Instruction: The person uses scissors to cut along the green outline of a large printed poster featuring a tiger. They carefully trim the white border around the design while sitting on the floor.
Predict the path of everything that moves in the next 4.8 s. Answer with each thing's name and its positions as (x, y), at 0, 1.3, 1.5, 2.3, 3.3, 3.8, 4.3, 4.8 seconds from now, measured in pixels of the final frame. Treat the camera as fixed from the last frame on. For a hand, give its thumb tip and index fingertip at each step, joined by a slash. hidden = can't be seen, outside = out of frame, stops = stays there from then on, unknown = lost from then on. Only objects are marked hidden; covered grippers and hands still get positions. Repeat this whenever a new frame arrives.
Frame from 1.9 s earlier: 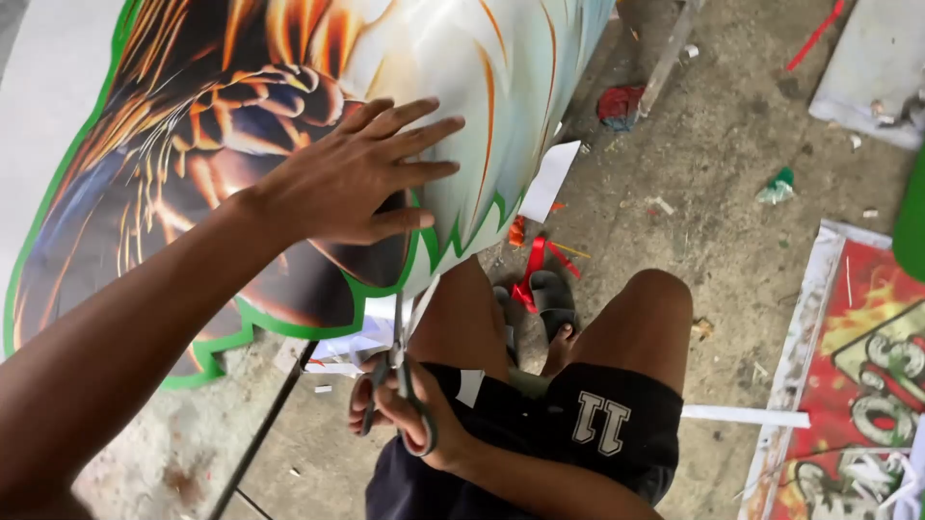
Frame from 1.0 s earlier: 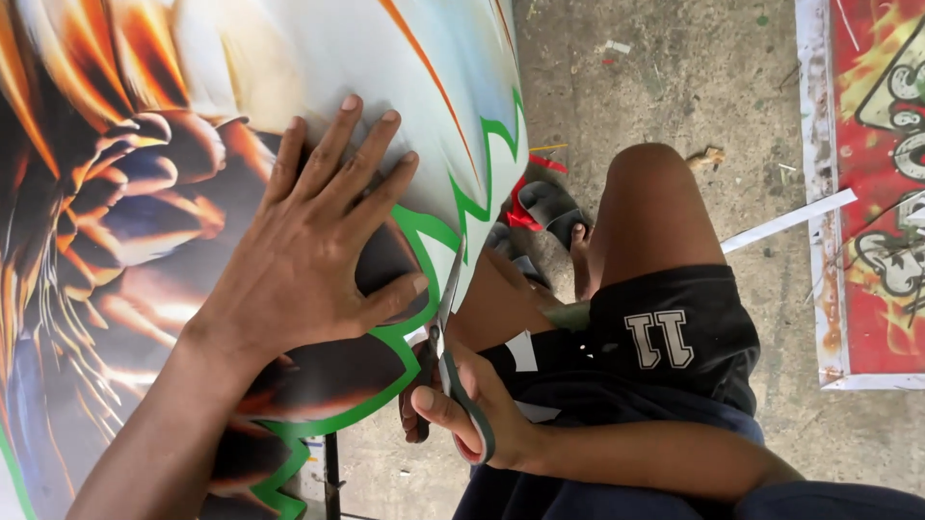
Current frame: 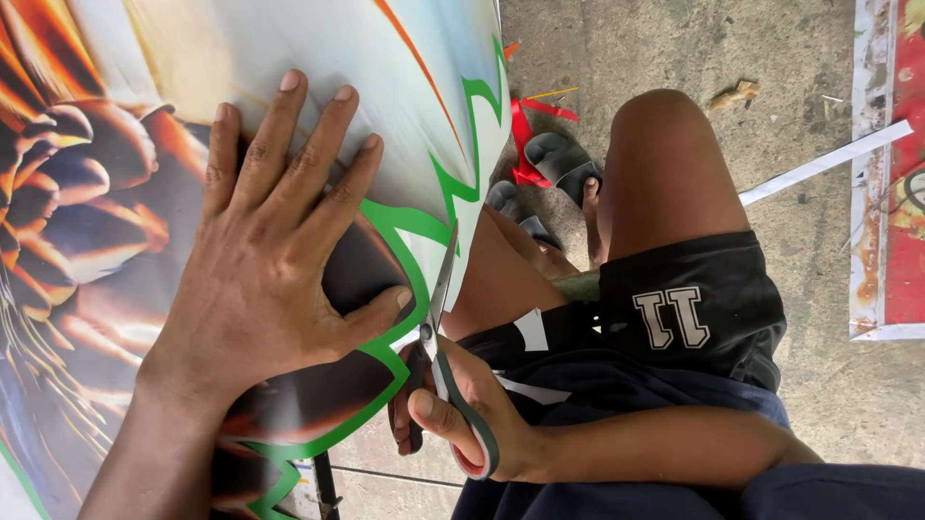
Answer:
grey-handled scissors: (432, 348) (431, 347) (432, 345) (435, 343) (439, 342) (442, 339) (446, 336) (450, 333)
large printed poster with green outline: (217, 209) (208, 216) (207, 215) (208, 211) (194, 222) stops
right hand: (413, 401)/(393, 384) (415, 400)/(412, 385) (416, 399)/(416, 388) (421, 399)/(415, 375) (429, 399)/(424, 374) (434, 399)/(432, 374) (440, 398)/(437, 370) (447, 395)/(445, 372)

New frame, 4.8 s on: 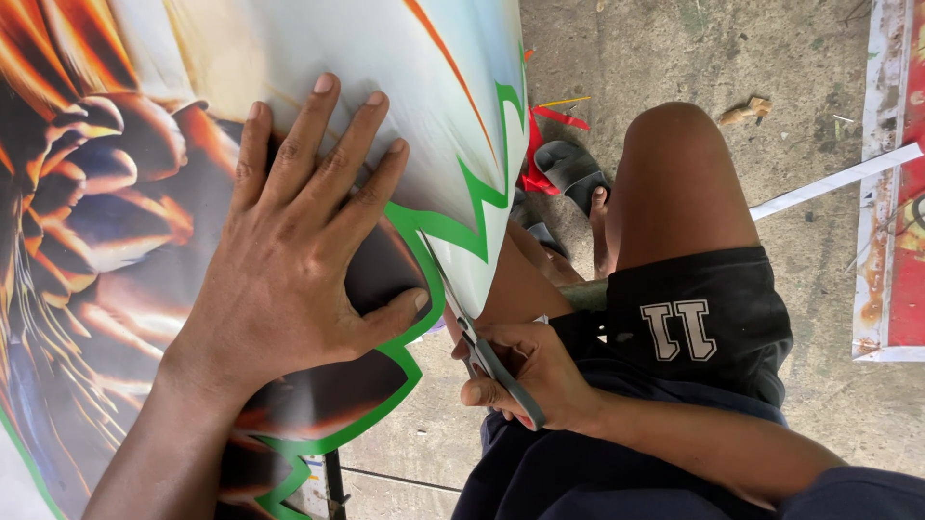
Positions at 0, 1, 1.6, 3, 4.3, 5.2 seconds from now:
grey-handled scissors: (468, 332) (473, 334) (460, 317) (456, 316) (454, 314) (516, 189)
large printed poster with green outline: (231, 209) (170, 259) (170, 235) (200, 206) (187, 205) (199, 218)
left hand: (431, 288)/(408, 149) (405, 297)/(383, 163) (415, 302)/(390, 159) (423, 290)/(403, 151) (420, 293)/(390, 135) (115, 178)/(51, 159)
right hand: (464, 393)/(461, 371) (463, 397)/(462, 366) (462, 385)/(455, 355) (457, 379)/(449, 357) (455, 373)/(446, 354) (513, 149)/(504, 150)

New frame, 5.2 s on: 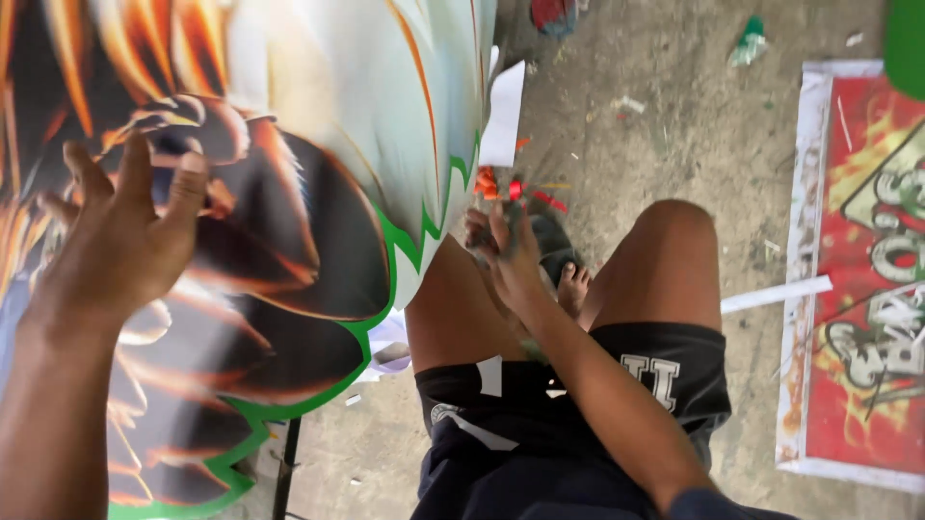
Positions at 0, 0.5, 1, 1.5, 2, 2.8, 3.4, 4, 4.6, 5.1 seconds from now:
grey-handled scissors: (494, 238) (480, 206) (660, 230) (737, 241) (471, 438) (415, 395) (420, 395) (442, 390) (429, 389) (437, 385)
large printed poster with green outline: (238, 202) (187, 173) (209, 222) (221, 223) (171, 265) (205, 270) (208, 287) (212, 293) (214, 299) (216, 304)
left hand: (198, 155)/(136, 134) (116, 181)/(61, 135) (365, 394)/(326, 360) (335, 399)/(343, 391) (343, 406)/(350, 381) (333, 407)/(356, 378) (329, 402)/(354, 376) (327, 399)/(351, 373) (329, 404)/(353, 376) (333, 407)/(355, 375)
right hand: (497, 206)/(490, 207) (461, 179)/(465, 181) (613, 203)/(632, 214) (673, 230)/(702, 218) (475, 496)/(457, 464) (419, 464)/(416, 430) (423, 461)/(422, 432) (443, 454)/(438, 428) (428, 456)/(440, 427) (428, 450)/(443, 423)

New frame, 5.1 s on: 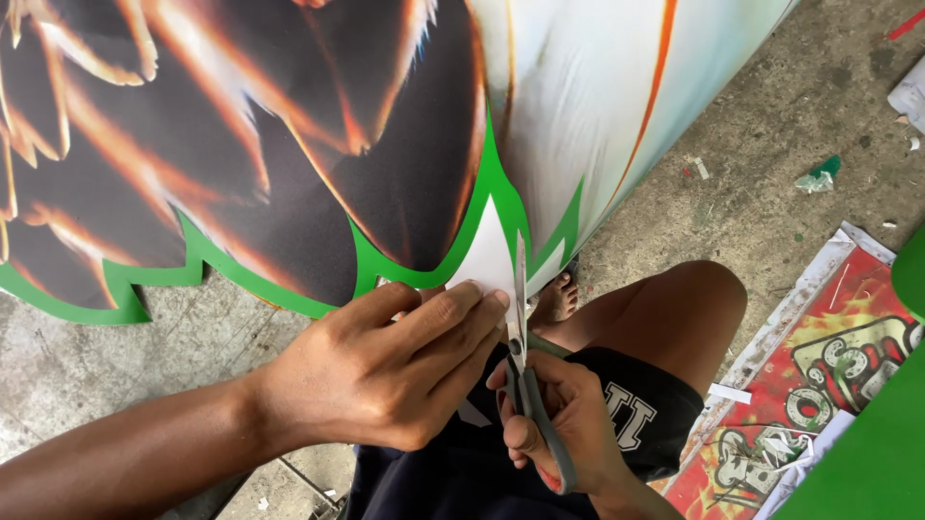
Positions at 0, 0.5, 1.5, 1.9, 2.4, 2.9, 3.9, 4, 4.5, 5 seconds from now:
grey-handled scissors: (517, 355) (520, 353) (527, 346) (528, 333) (528, 337) (532, 332) (524, 330) (523, 325) (527, 322) (529, 315)
large printed poster with green outline: (383, 137) (383, 137) (382, 131) (386, 123) (382, 123) (387, 126) (384, 118) stops
right hand: (494, 422)/(494, 393) (505, 422)/(499, 390) (502, 409)/(509, 381) (507, 401)/(507, 370) (504, 394)/(512, 371) (506, 402)/(516, 366) (506, 387)/(511, 359) (508, 388)/(517, 362) (498, 368)/(526, 367) (499, 362)/(527, 363)

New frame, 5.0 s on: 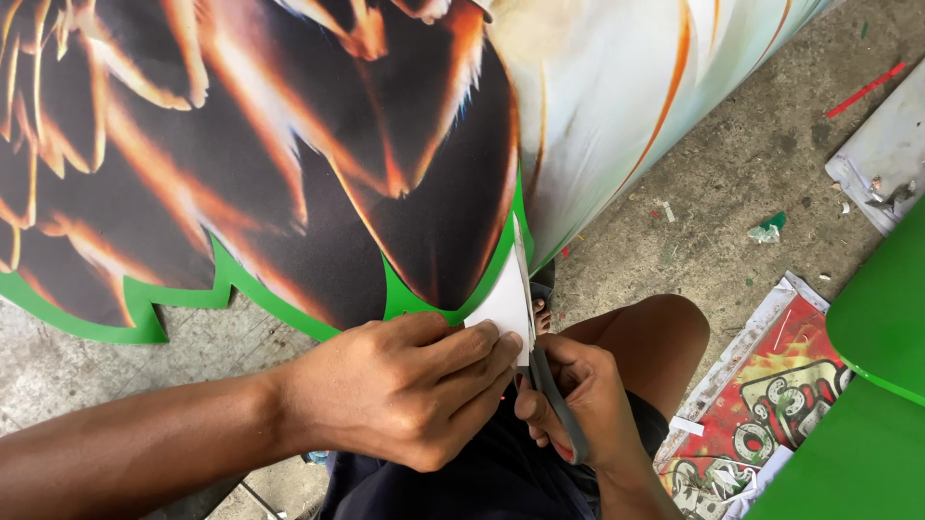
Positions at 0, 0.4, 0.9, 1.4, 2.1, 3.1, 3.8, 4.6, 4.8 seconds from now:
grey-handled scissors: (532, 347) (531, 344) (531, 343) (528, 393) (487, 370) (547, 419) (567, 354) (567, 340) (567, 340)
large printed poster with green outline: (408, 152) (408, 147) (407, 147) (406, 92) (406, 92) (493, 38) (532, 75) (513, 102) (513, 103)
left hand: (498, 383)/(506, 358) (499, 385)/(501, 362) (497, 384)/(498, 366) (516, 418)/(574, 326) (592, 293)/(645, 290) (658, 355)/(625, 311) (728, 348)/(704, 302) (730, 346)/(708, 306) (731, 345)/(711, 308)
right hand: (503, 390)/(527, 391) (509, 392)/(521, 385) (504, 386)/(522, 388) (549, 473)/(497, 401) (508, 420)/(428, 402) (527, 468)/(497, 405) (545, 385)/(519, 331) (544, 360)/(515, 321) (545, 362)/(515, 322)

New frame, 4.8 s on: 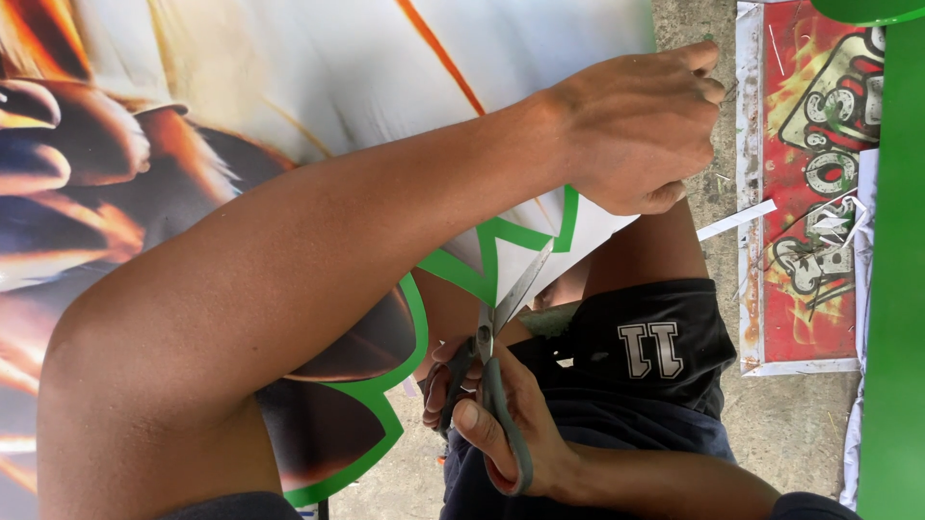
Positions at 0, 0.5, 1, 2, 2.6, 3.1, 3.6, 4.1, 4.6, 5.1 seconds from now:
right hand: (462, 409)/(436, 364) (461, 409)/(437, 361) (458, 408)/(438, 360) (445, 396)/(447, 349) (444, 393)/(447, 352) (444, 390)/(450, 360) (445, 388)/(453, 365) (446, 389)/(457, 363) (447, 388)/(460, 366) (451, 384)/(464, 367)

